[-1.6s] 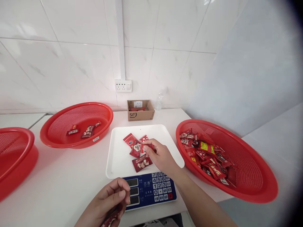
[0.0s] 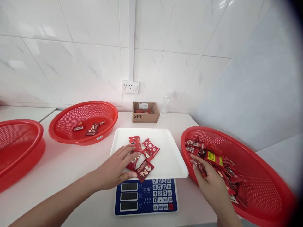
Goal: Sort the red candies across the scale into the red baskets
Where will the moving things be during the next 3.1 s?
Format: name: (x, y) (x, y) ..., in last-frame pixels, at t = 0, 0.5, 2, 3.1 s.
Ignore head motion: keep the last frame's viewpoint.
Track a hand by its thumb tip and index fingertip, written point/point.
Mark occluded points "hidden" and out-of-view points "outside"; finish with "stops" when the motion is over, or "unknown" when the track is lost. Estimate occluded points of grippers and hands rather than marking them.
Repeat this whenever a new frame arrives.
dark red candy packet with white lettering: (144, 170) (147, 162) (145, 156) (142, 171)
left hand: (136, 175)/(141, 155) (155, 164)/(157, 148) (136, 166)/(139, 157) (159, 169)/(159, 148)

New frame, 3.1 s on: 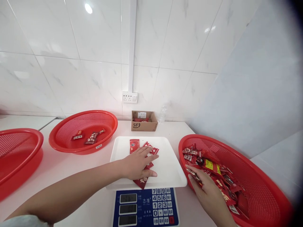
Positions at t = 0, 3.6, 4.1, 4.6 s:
red candy with round white label: hidden (124, 161) (104, 133) (104, 133)
left hand: (158, 177)/(157, 156) (125, 164)/(128, 162) (131, 153)/(135, 143) (113, 131)/(120, 125)

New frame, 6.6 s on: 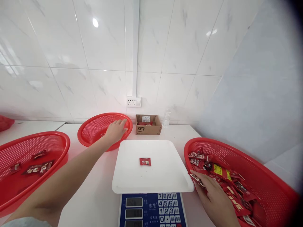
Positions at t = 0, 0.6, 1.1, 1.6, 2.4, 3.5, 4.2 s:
red candy with white dots: (139, 142) (122, 131) stops
maroon candy packet with white characters: (197, 180) (199, 182) (202, 177) (151, 166) (151, 166) (151, 166) (146, 169)
large red packet with yellow emblem: hidden hidden hidden hidden hidden (183, 151) (149, 158)
left hand: (127, 128)/(128, 121) (135, 155)/(147, 156) (107, 144)/(108, 139) (109, 159)/(111, 155) (113, 160)/(115, 158) stops
right hand: (196, 182)/(190, 172) (196, 182)/(190, 173) (196, 175)/(196, 169) (180, 164)/(177, 153) (196, 173)/(197, 170) (198, 151)/(189, 143) (152, 171)/(147, 165)

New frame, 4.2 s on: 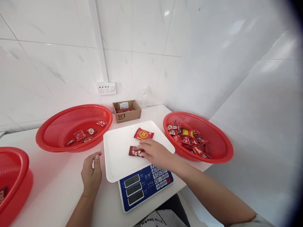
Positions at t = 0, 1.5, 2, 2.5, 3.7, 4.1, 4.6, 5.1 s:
maroon candy packet with white characters: (136, 151) (133, 153) (133, 153) (133, 153) (133, 153) (133, 153) (133, 153) (130, 154)
small orange-red candy: hidden hidden hidden hidden (149, 138) (127, 150) stops
small orange-red candy: hidden hidden hidden hidden (156, 139) (146, 140) (145, 147) (152, 147)

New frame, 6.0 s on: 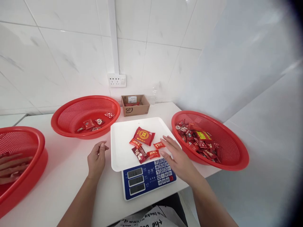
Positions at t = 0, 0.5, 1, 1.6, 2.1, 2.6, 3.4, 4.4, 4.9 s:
small orange-red candy: (135, 143) (135, 143) hidden hidden hidden (131, 138) (131, 135) hidden hidden
left hand: (103, 144)/(106, 142) (97, 148)/(98, 144) (161, 173)/(162, 156) (156, 157)/(155, 140) (152, 151)/(153, 135) (124, 145)/(133, 141) (131, 131)/(135, 136) (140, 144)/(147, 140) (150, 144)/(152, 144)
right hand: (161, 151)/(158, 140) (184, 150)/(184, 143) stops

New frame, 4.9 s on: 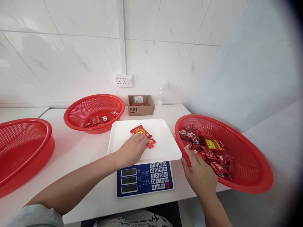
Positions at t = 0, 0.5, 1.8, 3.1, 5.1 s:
small orange-red candy: (151, 146) (150, 155) (150, 157) (146, 145) (149, 144)
small orange-red candy: (152, 141) (152, 141) (144, 145) hidden (150, 155)
left hand: (146, 145)/(149, 146) (151, 155)/(151, 156) (141, 146)/(142, 149) (135, 154)/(141, 146) unknown
right hand: (186, 157)/(186, 148) (185, 157)/(186, 148) (182, 158)/(181, 147) (149, 159)/(143, 153) (190, 155)/(190, 149)

